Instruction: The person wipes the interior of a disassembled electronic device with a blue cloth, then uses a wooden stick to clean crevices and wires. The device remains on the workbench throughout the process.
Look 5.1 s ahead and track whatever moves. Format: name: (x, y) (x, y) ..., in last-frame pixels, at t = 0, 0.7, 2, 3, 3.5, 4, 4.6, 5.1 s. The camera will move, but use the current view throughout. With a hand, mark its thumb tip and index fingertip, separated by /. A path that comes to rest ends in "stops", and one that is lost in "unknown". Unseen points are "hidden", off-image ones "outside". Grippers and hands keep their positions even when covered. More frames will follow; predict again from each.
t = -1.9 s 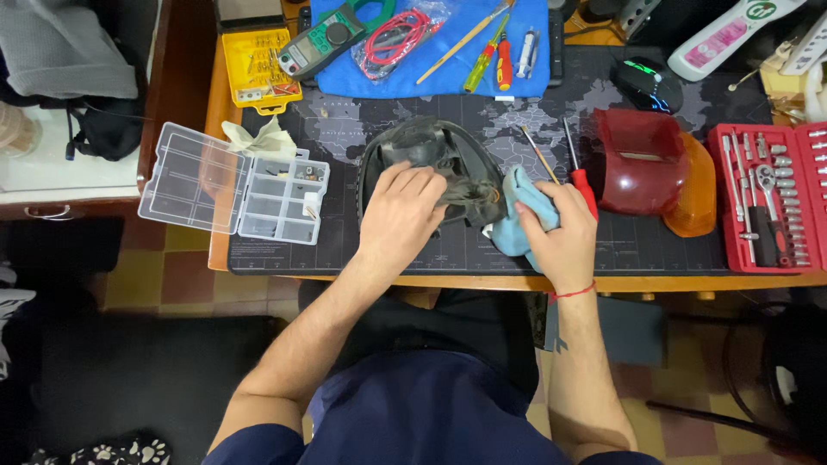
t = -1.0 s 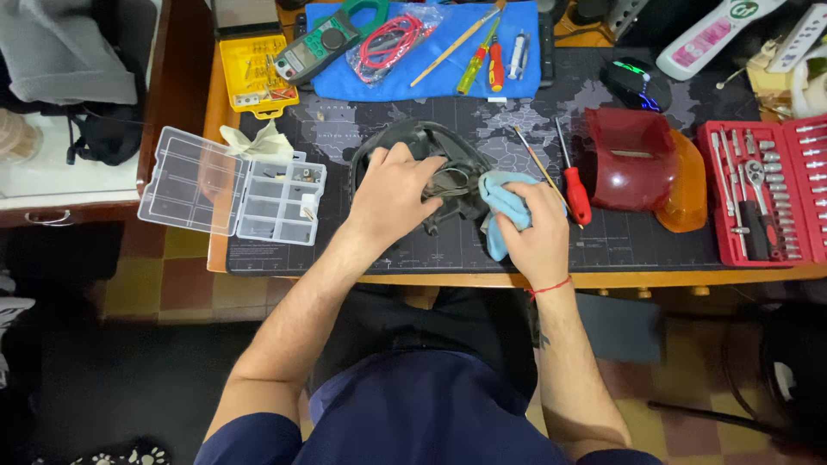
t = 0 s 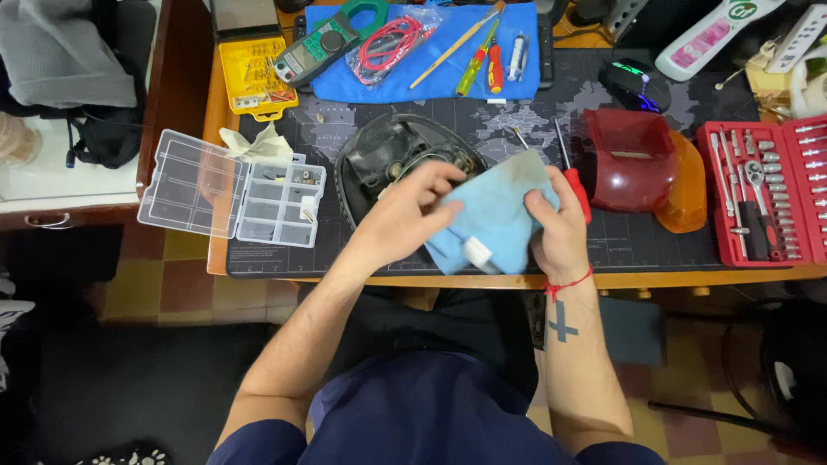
light blue cleaning cloth: (491, 216) (476, 235) (485, 199) (464, 184) (489, 195) (479, 199) stops
black lamp housing with wires: (406, 172) (406, 172) (409, 177) (410, 178) (411, 177) (418, 178) stops
left hand: (456, 206)/(461, 174) (473, 196)/(481, 189) (432, 201)/(417, 173) (430, 203)/(415, 173) (428, 188)/(418, 179) (449, 198)/(430, 183) (449, 172)/(438, 176) (453, 177)/(451, 129)
right hand: (529, 192)/(529, 172) (470, 231)/(478, 166) (477, 212)/(474, 194) (450, 203)/(444, 186) (480, 206)/(475, 188) (462, 210)/(459, 194) stops

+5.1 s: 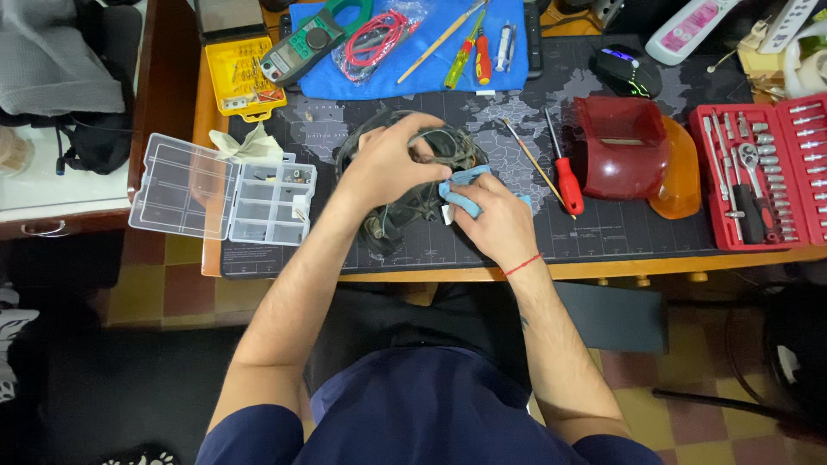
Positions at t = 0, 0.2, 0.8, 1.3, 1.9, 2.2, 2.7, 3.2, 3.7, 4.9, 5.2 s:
black lamp housing with wires: (408, 178) (407, 179) (408, 183) (408, 185) (408, 195) (413, 198) stops
left hand: (443, 171)/(439, 122) (441, 160)/(439, 138) (427, 152)/(426, 124) (438, 164)/(430, 134) (427, 171)/(428, 131) (437, 190)/(430, 151) (429, 162)/(428, 154) (417, 159)/(425, 152) (437, 176)/(430, 152) (432, 191)/(420, 164) (429, 192)/(417, 167)
right hand: (454, 208)/(449, 190) (454, 206)/(450, 190) (451, 205)/(442, 160) (448, 205)/(433, 180) (444, 178)/(441, 171) (437, 176)/(436, 171) (453, 195)/(460, 181) (455, 196)/(459, 186) (455, 200)/(458, 188) (476, 163)/(480, 160) (472, 169)/(476, 167)

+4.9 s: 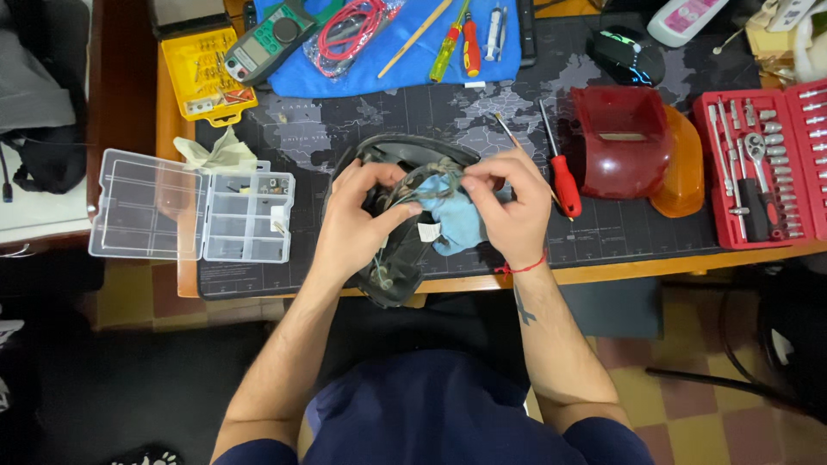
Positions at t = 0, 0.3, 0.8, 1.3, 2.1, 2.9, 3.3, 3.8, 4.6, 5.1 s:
light blue cleaning cloth: (457, 214) (453, 213) (446, 215) (445, 218) (444, 210) (477, 208) (459, 192) (454, 197) (447, 188) (457, 187)
left hand: (418, 204)/(404, 174) (414, 204)/(400, 178) (409, 205)/(395, 183) (408, 207)/(395, 186) (386, 191)/(393, 173) (392, 185)/(398, 168) (401, 184)/(402, 165) (419, 181)/(421, 165) stops
right hand: (464, 172)/(468, 169) (460, 180)/(465, 178) (455, 193)/(454, 196) (455, 197)/(450, 202) (443, 220)/(437, 208) (492, 203)/(489, 188) (430, 212)/(424, 201) (445, 218)/(432, 211) (465, 204)/(442, 195) (436, 219)/(428, 203)

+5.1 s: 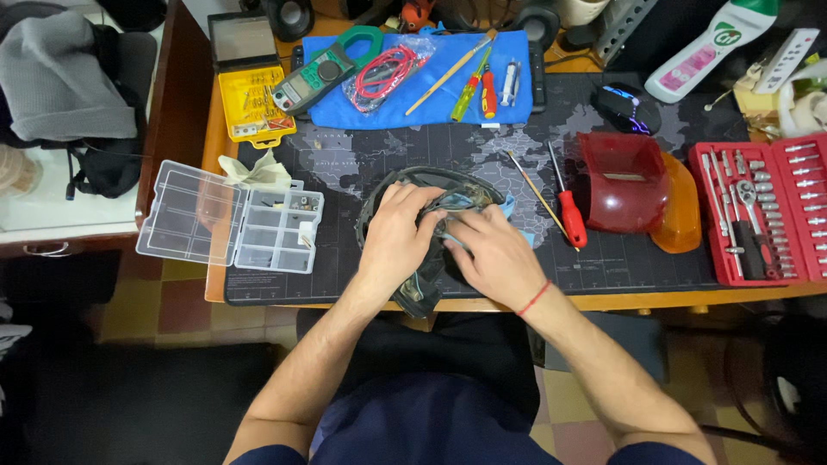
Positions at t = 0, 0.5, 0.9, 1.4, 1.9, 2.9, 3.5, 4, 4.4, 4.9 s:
right hand: (452, 243)/(445, 228) (448, 235)/(451, 228) (450, 240)/(444, 238) (458, 235)/(456, 217) (457, 243)/(446, 225) (482, 250)/(454, 235) (466, 235)/(462, 217) (458, 250)/(447, 226) (457, 249)/(446, 223) (465, 246)/(447, 217)

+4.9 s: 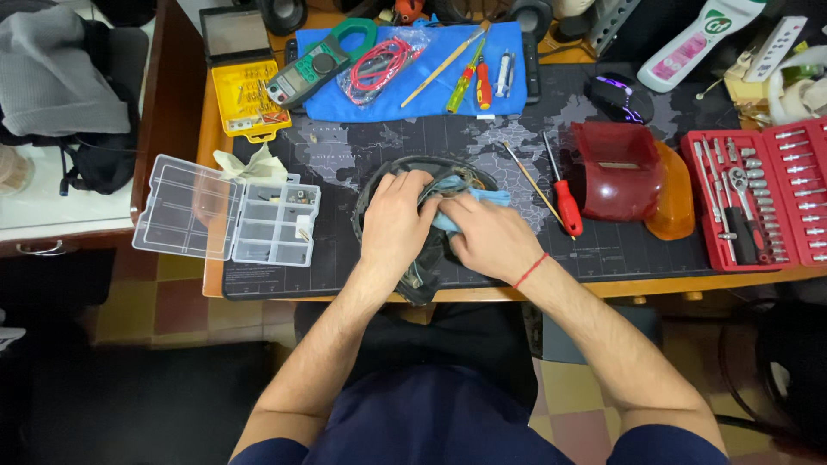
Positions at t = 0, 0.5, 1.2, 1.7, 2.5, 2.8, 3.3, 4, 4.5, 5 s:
light blue cleaning cloth: (465, 204) (521, 211) (465, 209) (478, 208) (466, 204) (464, 207) (472, 233) (458, 212) stops
right hand: (463, 236)/(444, 208) (534, 230)/(508, 201) (465, 241)/(438, 226) (499, 233)/(464, 224) (463, 250)/(434, 231) (459, 258)/(427, 244) (499, 259)/(445, 261) (458, 243)/(437, 212) (463, 242)/(430, 228) (463, 247)/(432, 233)

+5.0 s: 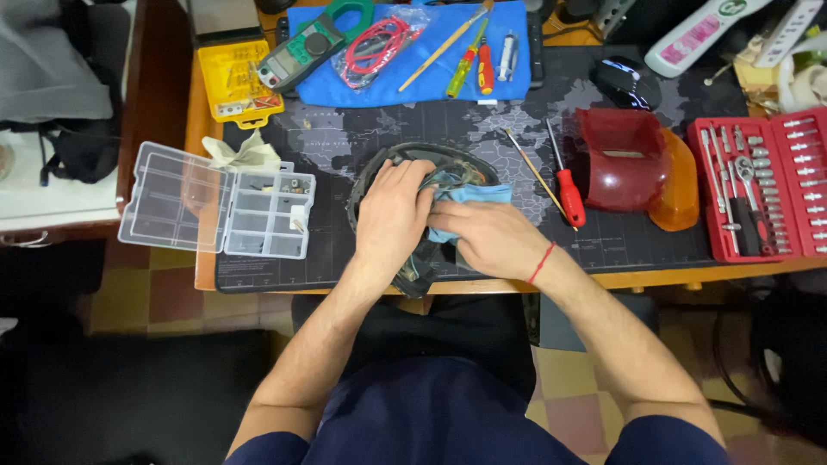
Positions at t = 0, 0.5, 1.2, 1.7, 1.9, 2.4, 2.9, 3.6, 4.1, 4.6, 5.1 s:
light blue cleaning cloth: (465, 203) (497, 226) (464, 205) (464, 215) (469, 211) (481, 207) (482, 192) (474, 185) (471, 190) (516, 197) (468, 200)
black lamp housing with wires: (419, 212) (419, 210) (412, 204) (411, 204) (412, 204) (409, 202) (402, 200) stops
left hand: (430, 188)/(431, 169) (430, 187)/(432, 169) (420, 176)/(419, 160) (425, 178)/(422, 161) (424, 180)/(423, 162) (421, 179)/(420, 162) (413, 179)/(419, 159) stops
right hand: (464, 238)/(432, 223) (529, 241)/(476, 213) (485, 225)/(454, 191) (483, 219)/(461, 201) (484, 221)/(455, 199) (500, 227)/(480, 209) (495, 230)/(470, 204) (471, 223)/(448, 183) (481, 226)/(450, 198) (531, 222)/(507, 193) (486, 236)/(451, 206)

